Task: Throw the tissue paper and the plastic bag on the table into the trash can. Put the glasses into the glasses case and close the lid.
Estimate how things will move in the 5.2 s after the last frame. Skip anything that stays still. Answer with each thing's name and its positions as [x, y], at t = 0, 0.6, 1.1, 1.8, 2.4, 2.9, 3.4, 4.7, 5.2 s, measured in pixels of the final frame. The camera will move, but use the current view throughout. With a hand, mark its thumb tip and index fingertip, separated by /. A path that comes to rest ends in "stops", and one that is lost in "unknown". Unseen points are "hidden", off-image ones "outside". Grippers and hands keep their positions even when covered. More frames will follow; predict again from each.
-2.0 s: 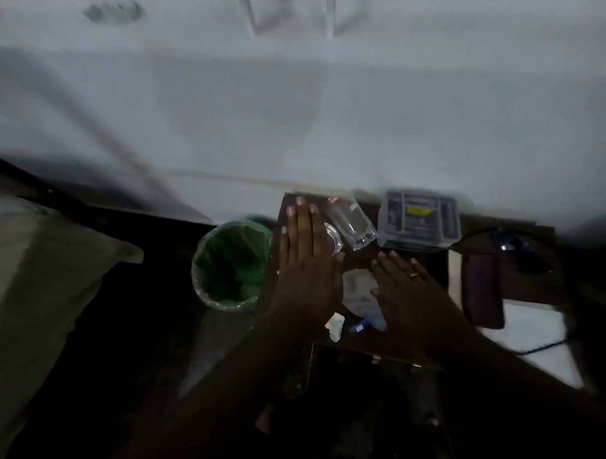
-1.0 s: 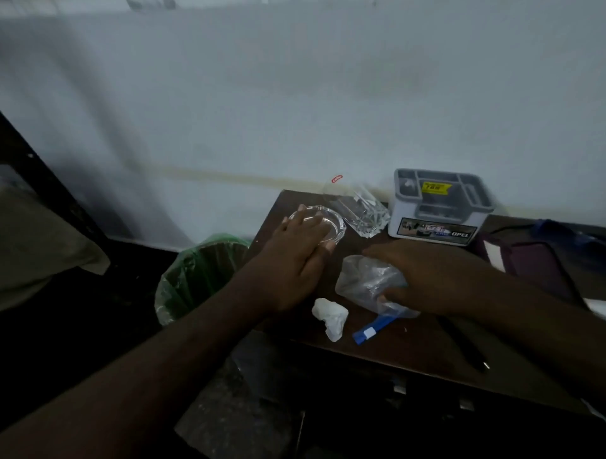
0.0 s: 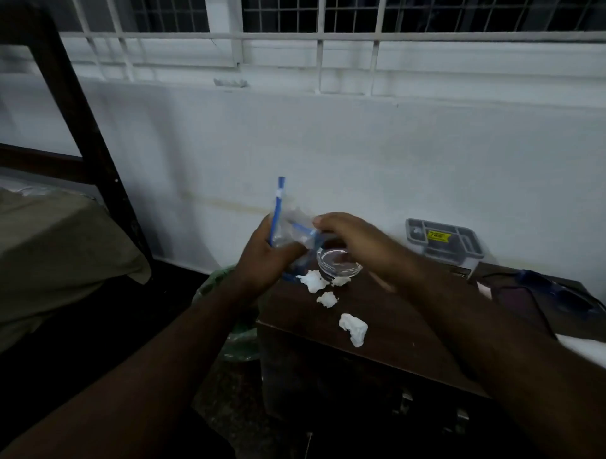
clear plastic bag with blue zip strip: [292, 230] [249, 235] [258, 236] [255, 239] hidden hidden hidden hidden hidden
crumpled white tissue: [354, 328] [327, 281] hidden hidden hidden hidden hidden hidden hidden
crumpled white tissue: [312, 281] [312, 281] [304, 278] [336, 301] [235, 305] hidden hidden hidden hidden
maroon glasses case: [516, 305] [516, 305] [516, 305] [516, 305] [516, 305] [516, 305] [510, 316] [423, 297] [424, 289]
blue-framed glasses: [557, 292] [557, 292] [557, 292] [557, 292] [557, 292] [557, 292] [557, 292] [545, 289] [468, 264]
left hand: [307, 242]/[297, 220] [261, 237]/[252, 232] [268, 240]/[260, 231] [264, 247]/[254, 242] [237, 273]/[230, 277] [301, 247]/[302, 252] [371, 276]/[372, 279] [399, 268]/[411, 277] [395, 261]/[410, 272]
right hand: [315, 218]/[308, 230] [338, 279]/[330, 280] [313, 285]/[301, 264] [332, 305]/[321, 300] [253, 263]/[251, 248] [372, 307]/[356, 298] [535, 311]/[548, 314] [568, 303]/[569, 296] [511, 278]/[507, 273]

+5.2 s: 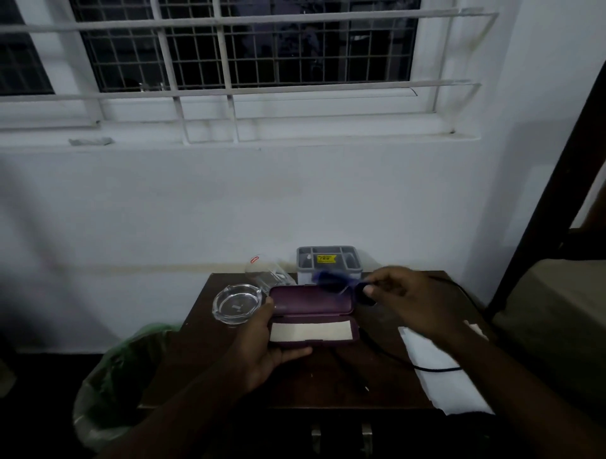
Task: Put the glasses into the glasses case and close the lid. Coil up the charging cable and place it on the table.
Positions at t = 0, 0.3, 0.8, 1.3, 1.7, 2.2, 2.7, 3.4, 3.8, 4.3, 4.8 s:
maroon glasses case: [312, 316] [307, 315] [304, 313] [308, 325] [309, 325] [343, 332] [437, 283] [437, 281] [441, 280] [443, 290] [443, 290]
blue-framed glasses: [341, 284] [304, 329] [305, 325] hidden hidden hidden hidden hidden hidden hidden hidden
black charging cable: [398, 362] [398, 362] [398, 362] [398, 362] [398, 362] [398, 362] [398, 362] [367, 298] [374, 287] [458, 235] [425, 272]
left hand: [278, 297]/[296, 304] [273, 299]/[294, 306] [269, 298]/[290, 304] [289, 318]/[287, 305] [291, 321]/[281, 301] [304, 320]/[306, 311] [316, 342]/[319, 328] [338, 333]/[332, 339] [339, 315]/[333, 300] [437, 250]/[449, 237] [395, 304]/[401, 319]
right hand: [369, 290]/[365, 286] [324, 324]/[317, 317] [328, 298]/[345, 274] [336, 308]/[348, 301] [336, 318]/[350, 296] [363, 355]/[362, 327] [423, 301]/[459, 288] [413, 292]/[442, 272] [419, 294]/[437, 275] [436, 269]/[473, 231] [460, 206]/[445, 210]

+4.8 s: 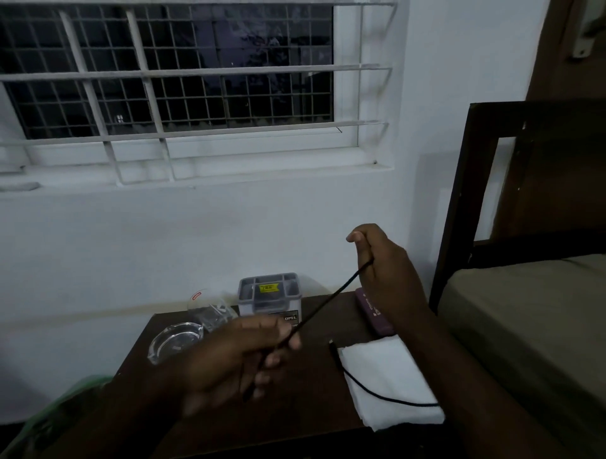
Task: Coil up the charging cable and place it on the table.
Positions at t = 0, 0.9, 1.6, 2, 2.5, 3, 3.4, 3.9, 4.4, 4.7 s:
black charging cable: [331, 296] [157, 332] [124, 342] outside [51, 321] [107, 386] [78, 383] [95, 374] [92, 371] [77, 374]
left hand: [296, 331]/[301, 345] [219, 311]/[221, 322] [208, 301]/[205, 326] [153, 267]/[173, 287] [156, 268]/[167, 287] [222, 316]/[219, 357] [211, 313]/[208, 342] [230, 318]/[211, 343] [222, 311]/[206, 335] [223, 308]/[225, 330]
right hand: [358, 234]/[349, 238] [256, 296]/[248, 294] [245, 289]/[237, 297] [187, 389]/[178, 393] [221, 354]/[224, 364] [242, 309]/[232, 306] [239, 339]/[218, 343] [230, 341]/[225, 331] [232, 333]/[236, 328] [220, 339]/[215, 353]

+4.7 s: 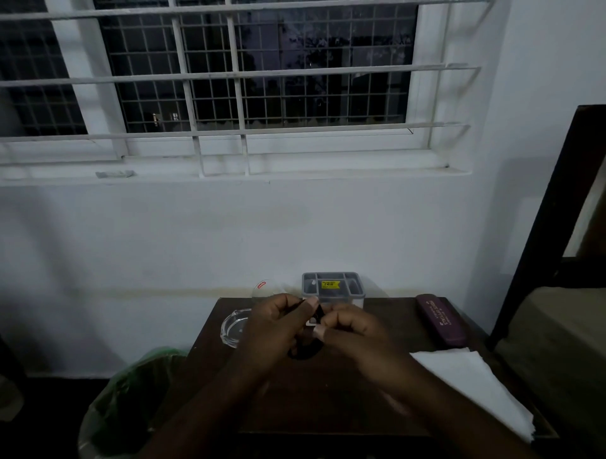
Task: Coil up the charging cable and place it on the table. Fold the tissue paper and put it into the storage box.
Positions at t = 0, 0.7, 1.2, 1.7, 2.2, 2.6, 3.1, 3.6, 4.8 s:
black charging cable: [309, 334] [312, 329] [319, 327] [324, 328] [321, 331] [334, 340] [403, 315] [395, 314] [390, 318]
grey storage box with yellow sticker: [332, 290] [332, 290] [332, 290] [332, 290] [332, 290] [332, 290] [332, 290] [332, 290] [341, 350]
left hand: [316, 297]/[318, 319] [304, 293]/[315, 310] [313, 319]/[314, 329] [318, 326]/[317, 327] [312, 321]/[314, 309] [317, 331]/[314, 320] [335, 346]/[335, 344] [331, 354]/[334, 354] [325, 319]/[330, 311]
right hand: [314, 326]/[310, 339] [330, 318]/[313, 319] [333, 318]/[320, 316] [339, 316]/[330, 299] [337, 326]/[328, 306] [346, 341]/[337, 326] [410, 316]/[418, 309] [401, 320]/[404, 311] [367, 352]/[354, 346]

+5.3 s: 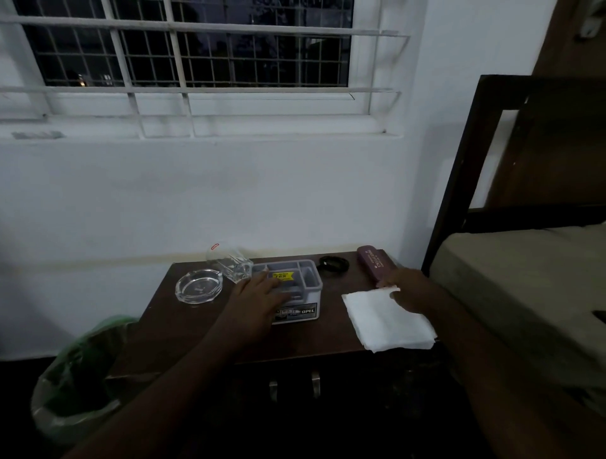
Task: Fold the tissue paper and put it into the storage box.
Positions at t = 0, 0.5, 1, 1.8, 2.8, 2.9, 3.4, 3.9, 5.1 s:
stack of white tissue sheets: [388, 320] [359, 321] [362, 318] stops
white tissue sheet: hidden hidden hidden [363, 316] [361, 328] [362, 328] [335, 253] [314, 249] [312, 265]
left hand: [272, 310]/[283, 306] [270, 310]/[284, 304] [303, 318]/[314, 303] [339, 374]/[349, 335] [342, 391]/[351, 335] [341, 392]/[353, 334] [311, 333]/[305, 290] [298, 335]/[289, 285] [335, 364]/[341, 329]
right hand: [391, 295]/[378, 285] [344, 305]/[339, 289] [370, 299]/[359, 285] [362, 297]/[363, 293] [358, 326]/[350, 310] [358, 326]/[352, 314] [338, 252]/[351, 232] [326, 241]/[323, 205] [369, 298]/[364, 290]

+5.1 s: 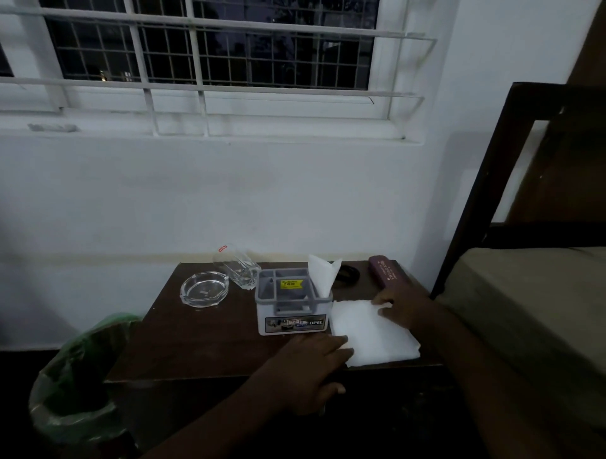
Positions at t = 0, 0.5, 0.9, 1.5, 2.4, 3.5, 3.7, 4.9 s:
white tissue sheet: [374, 332] [374, 332] [377, 331] [375, 333] [373, 343] [320, 283] [300, 268] [286, 211]
left hand: [344, 384]/[351, 346] [349, 393]/[354, 351] [349, 396]/[355, 349] [351, 408]/[354, 348] [347, 416]/[351, 354] [313, 290]/[289, 270] [295, 272]/[266, 270] [303, 280]/[280, 212]
right hand: [381, 312]/[376, 303] [370, 308]/[368, 304] [376, 310]/[368, 300] [379, 305]/[376, 303] [375, 347]/[380, 349] [333, 280]/[337, 259] [318, 274]/[327, 269] [285, 225]/[301, 243]

